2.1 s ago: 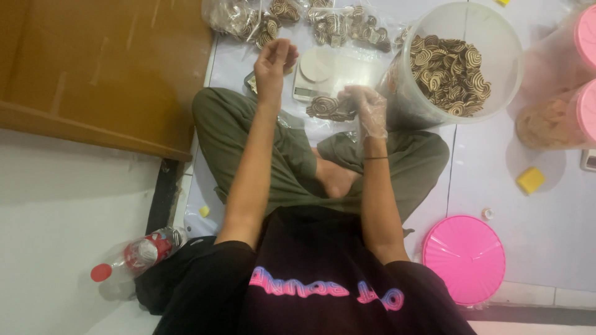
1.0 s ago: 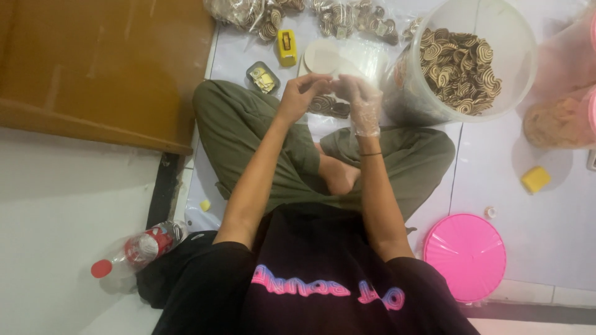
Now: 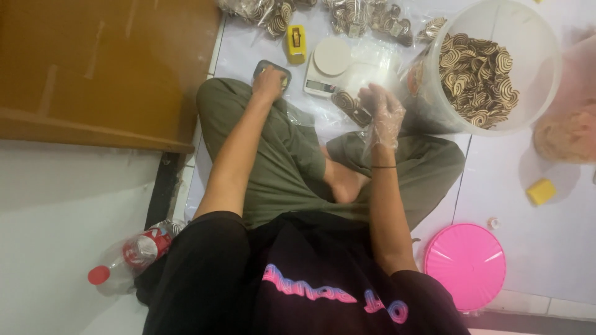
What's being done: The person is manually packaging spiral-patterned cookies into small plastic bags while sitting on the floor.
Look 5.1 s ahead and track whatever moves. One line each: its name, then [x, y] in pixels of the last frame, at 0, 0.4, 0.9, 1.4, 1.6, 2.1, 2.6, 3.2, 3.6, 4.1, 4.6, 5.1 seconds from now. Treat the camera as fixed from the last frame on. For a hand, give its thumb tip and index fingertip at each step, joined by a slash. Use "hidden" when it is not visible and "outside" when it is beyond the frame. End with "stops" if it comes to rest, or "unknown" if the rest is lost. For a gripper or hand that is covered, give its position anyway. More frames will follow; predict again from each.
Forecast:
clear plastic bag of spiral cookies: [354, 104] [356, 107] [358, 110] [361, 108] [362, 108] [363, 109] [357, 107] [372, 115] [363, 115] [368, 105] [372, 104] [379, 111]
small silica gel sachet: hidden hidden hidden hidden hidden hidden [305, 62] [381, 77] [376, 74] [354, 59] [361, 44] [365, 48]
left hand: [279, 84]/[285, 78] [281, 81]/[283, 74] [278, 76]/[284, 71] [281, 83]/[281, 80] [279, 80]/[280, 80] [277, 80]/[278, 78] [308, 63]/[305, 57] [384, 87]/[384, 89] [385, 81]/[378, 88] [368, 73]/[354, 73] [369, 66]/[367, 55] [366, 56]/[357, 45]
right hand: [375, 85]/[370, 85] [377, 88]/[375, 87] [381, 90]/[377, 89] [385, 88]/[382, 88] [385, 89]/[383, 88] [386, 90]/[382, 89] [366, 90]/[363, 86] [386, 95]/[388, 90] [395, 96]/[360, 85] [402, 91]/[402, 81] [413, 89]/[414, 81] [422, 84]/[424, 76]

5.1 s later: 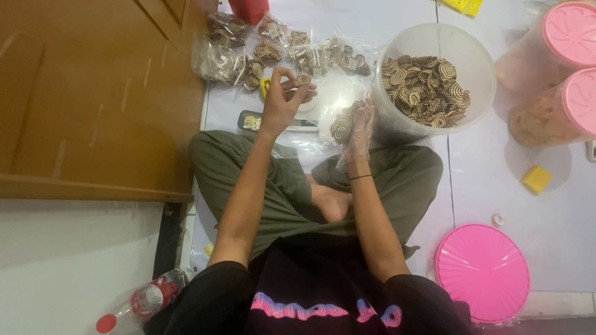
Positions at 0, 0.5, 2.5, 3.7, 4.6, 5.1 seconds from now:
clear plastic bag of spiral cookies: [338, 128] [336, 126] [318, 140] [322, 135] stops
small silica gel sachet: [304, 79] [312, 99] [323, 139] hidden hidden hidden
left hand: [306, 85]/[297, 79] [312, 105]/[313, 102] [322, 136]/[319, 130] [315, 121]/[312, 113] [311, 133]/[310, 123] [312, 120]/[309, 117]
right hand: [362, 97]/[369, 92] [357, 102]/[356, 92] [345, 125]/[317, 128] [342, 121]/[335, 119] [338, 126]/[334, 125] [337, 124]/[330, 122]

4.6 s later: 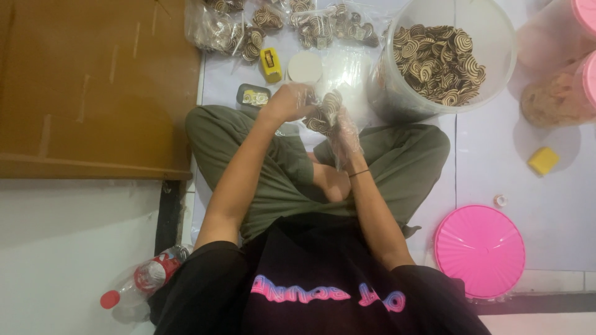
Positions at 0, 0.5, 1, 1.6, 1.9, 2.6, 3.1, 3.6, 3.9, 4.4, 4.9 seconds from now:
clear plastic bag of spiral cookies: [321, 112] [322, 111] [322, 109] [331, 92] [321, 93] [324, 107] [322, 100] [325, 98] [326, 99] [328, 105] [324, 108]
left hand: [314, 108]/[313, 97] [315, 94]/[312, 91] [318, 85]/[317, 83] [326, 93]/[309, 57] [308, 74]/[317, 69] [326, 95]/[332, 96] [305, 74]/[318, 78] [290, 64]/[297, 71] [301, 75]/[299, 72] [294, 84]/[291, 79] [319, 84]/[314, 59]
right hand: [342, 101]/[339, 101] [342, 100]/[334, 97] [341, 103]/[333, 98] [343, 99]/[340, 83] [335, 106]/[337, 88] [348, 91]/[345, 69] [336, 95]/[338, 77] [335, 93]/[339, 90] [337, 100]/[338, 96] [335, 105]/[337, 103] [331, 103]/[333, 100]

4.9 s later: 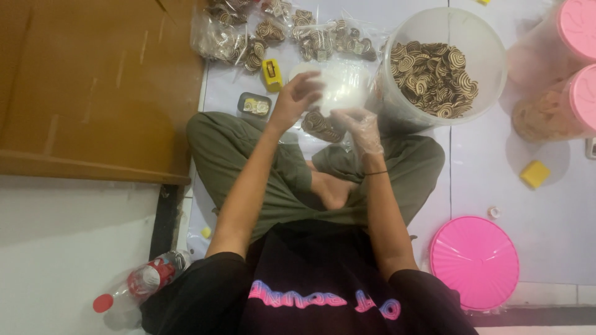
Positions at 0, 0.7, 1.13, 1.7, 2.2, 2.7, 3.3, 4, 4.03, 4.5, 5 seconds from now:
left hand: [322, 96]/[317, 72] [315, 79]/[317, 74] [314, 91]/[315, 89] [309, 97]/[314, 97] [315, 98]/[315, 99] [312, 98]/[315, 94] [310, 98]/[315, 95] [308, 96]/[315, 93] [308, 96]/[315, 94] [314, 94]/[315, 86] [311, 94]/[316, 93]
right hand: [333, 115]/[335, 112] [354, 90]/[348, 89] [361, 102]/[354, 91] [363, 102]/[355, 94] [364, 104]/[359, 97] [360, 101]/[356, 98] [358, 101]/[356, 97] [359, 99]/[357, 96] [360, 99]/[357, 96] [357, 95]/[358, 88] [362, 92]/[360, 89]

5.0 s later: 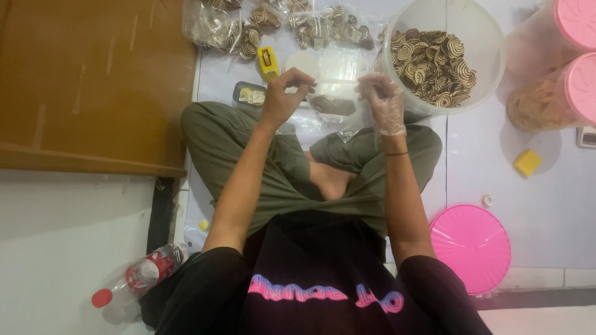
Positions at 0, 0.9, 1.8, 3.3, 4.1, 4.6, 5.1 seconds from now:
right hand: [360, 82]/[358, 79] [357, 85]/[357, 81] [356, 87]/[355, 83] [353, 93]/[353, 90] [349, 93]/[351, 89] [354, 94]/[353, 91] [351, 98]/[352, 92]

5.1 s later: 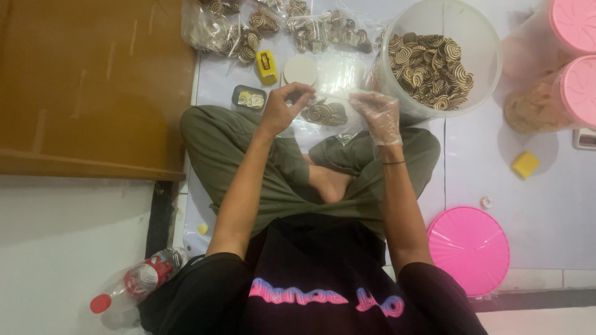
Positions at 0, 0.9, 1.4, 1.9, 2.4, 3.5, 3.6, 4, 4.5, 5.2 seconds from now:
left hand: [311, 97]/[314, 91] [307, 98]/[309, 96] [307, 95]/[311, 92] [310, 97]/[310, 87] [306, 94]/[309, 90] [311, 103]/[311, 94] [311, 103]/[311, 95] [305, 95]/[308, 93] [324, 97]/[298, 87] [322, 108]/[309, 99]
right hand: [351, 103]/[351, 97] [352, 101]/[351, 95] [355, 101]/[356, 99] [354, 101]/[355, 95] [355, 101]/[353, 101] [352, 101]/[351, 100] [350, 104]/[351, 103] [331, 111]/[333, 109] [327, 112]/[327, 109] [310, 112]/[321, 99]

